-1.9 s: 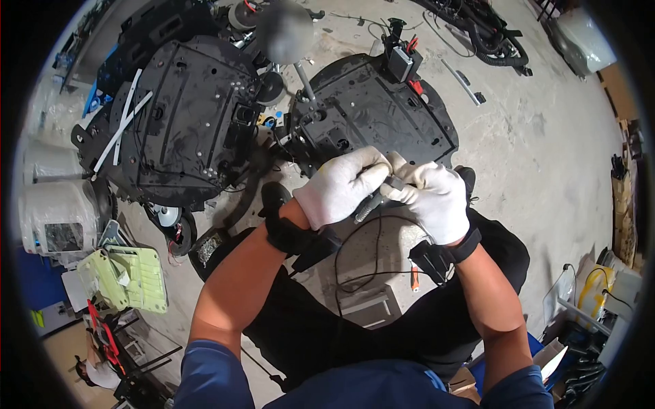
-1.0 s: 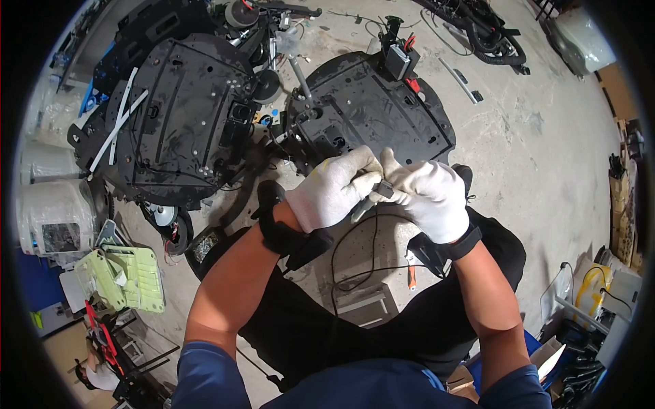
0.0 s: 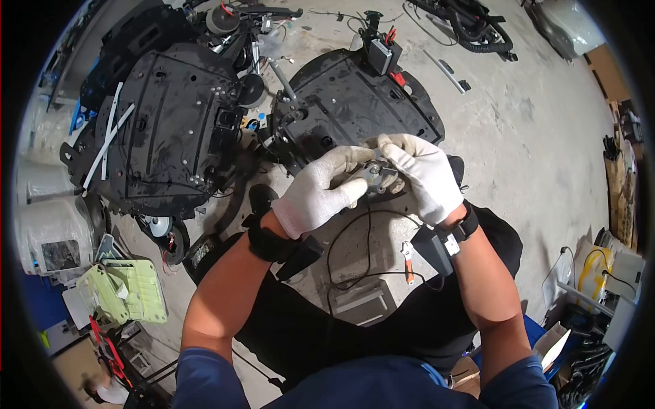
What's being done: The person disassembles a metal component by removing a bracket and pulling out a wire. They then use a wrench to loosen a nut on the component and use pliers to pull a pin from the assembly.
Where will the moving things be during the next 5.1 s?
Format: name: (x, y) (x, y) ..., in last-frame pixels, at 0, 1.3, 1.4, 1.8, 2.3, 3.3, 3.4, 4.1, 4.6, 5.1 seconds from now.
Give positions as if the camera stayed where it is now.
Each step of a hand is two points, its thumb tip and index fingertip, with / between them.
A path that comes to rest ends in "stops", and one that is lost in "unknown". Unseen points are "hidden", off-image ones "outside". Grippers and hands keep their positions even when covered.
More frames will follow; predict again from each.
metal bracket assembly with spring: (375, 176) (359, 165) (359, 165) (362, 167) (363, 168) (351, 172) (356, 174) (339, 185) (361, 217) (357, 218)
short copper-colored hex key: hidden hidden hidden hidden hidden hidden hidden (454, 256) (454, 256) (479, 244)
left hand: (359, 182)/(371, 161) (371, 178)/(365, 147) (375, 178)/(368, 147) (370, 170)/(372, 150) (370, 173)/(372, 156) (355, 161)/(360, 137) (357, 161)/(363, 138) (347, 161)/(345, 132) (370, 188)/(364, 156) (363, 204)/(349, 167)
right hand: (389, 144)/(377, 144) (382, 157)/(375, 176) (383, 155)/(378, 173) (386, 163)/(383, 172) (387, 159)/(384, 175) (527, 132)/(475, 127) (580, 151)/(540, 128) unknown

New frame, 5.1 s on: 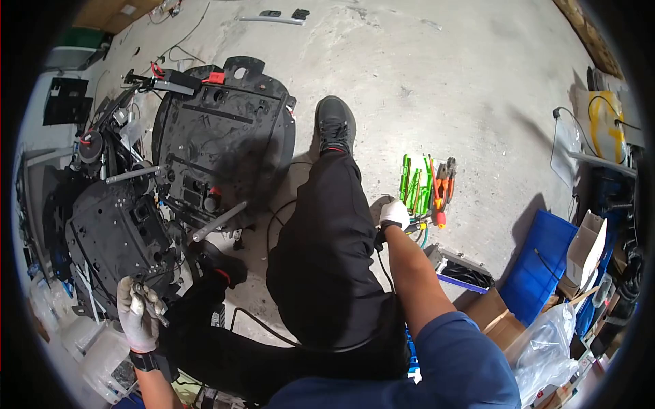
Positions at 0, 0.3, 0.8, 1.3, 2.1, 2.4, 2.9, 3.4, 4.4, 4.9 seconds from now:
metal bracket assembly with spring: (149, 305) (154, 303) (145, 283) (120, 277) (122, 267) (122, 267) (121, 266) (125, 260) (124, 271) (177, 314)
short copper-colored hex key: (391, 195) (389, 182) (379, 129) (103, 262) (109, 254) (109, 252) (108, 254) (109, 256) (105, 258) hidden
left hand: (135, 303)/(129, 275) (139, 302)/(136, 276) (131, 275)/(130, 254) (108, 273)/(104, 252) (108, 259)/(105, 241) (111, 261)/(105, 244) (114, 262)/(106, 244) (121, 260)/(112, 241) (109, 264)/(109, 244) (165, 304)/(175, 291)
right hand: (391, 203)/(392, 207) (387, 205)/(388, 207) (377, 110)/(380, 122) (104, 265)/(106, 258) (112, 267)/(119, 256) (111, 264)/(120, 255) (112, 265)/(117, 258) (114, 268)/(120, 264) (109, 272)/(120, 268) unknown

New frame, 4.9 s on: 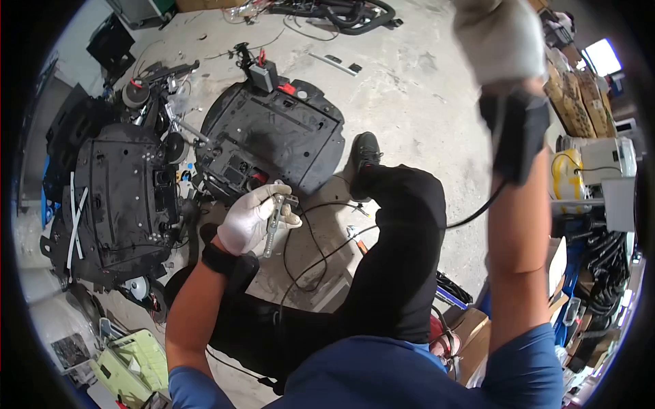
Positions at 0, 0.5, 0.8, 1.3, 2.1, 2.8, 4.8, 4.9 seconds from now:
metal bracket assembly with spring: (275, 217) (324, 274) (327, 275) (278, 253) (300, 231) (295, 235) (269, 244) (272, 230)
left hand: (273, 201)/(289, 192) (330, 258)/(342, 256) (332, 273)/(340, 266) (274, 242)/(273, 256) (301, 226)/(298, 232) (293, 231)/(295, 239) (258, 233)/(265, 222) (261, 223)/(269, 212)

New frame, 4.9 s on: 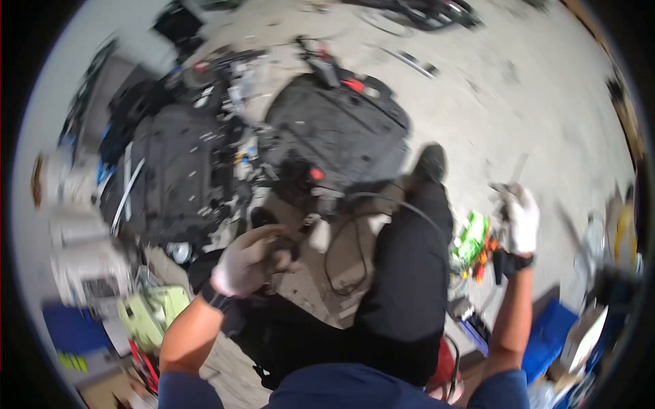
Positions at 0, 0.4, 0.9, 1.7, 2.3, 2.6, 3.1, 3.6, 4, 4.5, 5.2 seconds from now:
metal bracket assembly with spring: (278, 252) (237, 249) (226, 239) (230, 192) (243, 192) (244, 193) (242, 199) (244, 189) (245, 190) (256, 186) (253, 196)
long copper-colored hex key: (516, 178) (159, 44) (224, 229) (255, 188) (260, 176) (261, 176) (263, 185) (266, 186) (261, 184) (273, 169) (255, 189)
left hand: (262, 245)/(284, 229) (224, 230)/(244, 218) (221, 224)/(234, 214) (223, 173)/(235, 163) (235, 176)/(246, 162) (237, 177)/(248, 163) (237, 187)/(247, 172) (244, 198)/(245, 179) (240, 187)/(244, 180) (251, 183)/(255, 180) (250, 179)/(256, 169)
right hand: (510, 195)/(503, 188) (134, 95)/(219, 84) (223, 212)/(242, 211) (261, 196)/(267, 201) (261, 188)/(262, 184) (262, 187)/(263, 183) (269, 189)/(259, 184) (273, 168)/(252, 163) (270, 176)/(246, 165) (262, 156)/(274, 123) (270, 187)/(246, 181)

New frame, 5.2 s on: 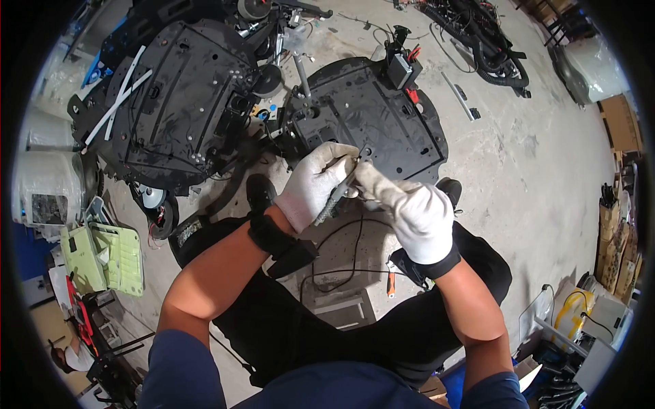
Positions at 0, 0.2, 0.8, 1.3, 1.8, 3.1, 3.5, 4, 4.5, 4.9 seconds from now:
metal bracket assembly with spring: (342, 186) (346, 179) (339, 188) (343, 189) (341, 180) (315, 141) (326, 154) (331, 137) (335, 148) (338, 156)
long copper-colored hex key: (375, 188) (387, 184) (396, 174) (416, 180) (398, 197) (336, 157) (347, 159) (350, 145) (354, 177) (351, 178)
adjustable wrench with orange handle: (391, 279) (391, 279) (391, 279) (391, 279) (391, 279) (391, 279) (391, 279) (394, 258) (411, 248) (437, 214)
left hand: (349, 164)/(356, 156) (350, 165)/(357, 148) (347, 174)/(349, 131) (351, 181)/(368, 161) (348, 176)/(368, 160) (315, 121)/(327, 103) (323, 124)/(328, 101) (330, 116)/(328, 103) (337, 127)/(346, 111) (344, 142)/(352, 116)
right hand: (391, 192)/(371, 175) (394, 189)/(394, 179) (396, 188)/(405, 184) (405, 177)/(415, 175) (381, 193)/(382, 178) (449, 213)/(430, 219) (394, 265)/(398, 265) (387, 272)/(391, 269) (407, 245)/(406, 249) (460, 180)/(445, 179)

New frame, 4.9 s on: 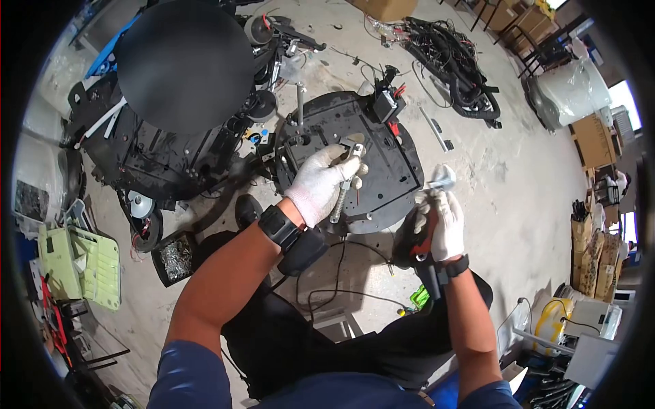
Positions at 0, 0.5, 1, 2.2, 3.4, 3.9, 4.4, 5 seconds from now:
metal bracket assembly with spring: (348, 174) (355, 189) (353, 191) (355, 194) stops
adjustable wrench with orange handle: (433, 211) (410, 188) (409, 193) stops
left hand: (356, 162)/(360, 143) (363, 176)/(371, 160) (366, 182)/(374, 164) stops
right hand: (442, 195)/(429, 196) (392, 190)/(380, 201) (390, 195)/(381, 204) (386, 196)/(376, 200) (389, 197)/(380, 200) (386, 201)/(377, 201) (387, 199)/(378, 201) (387, 195)/(379, 200)

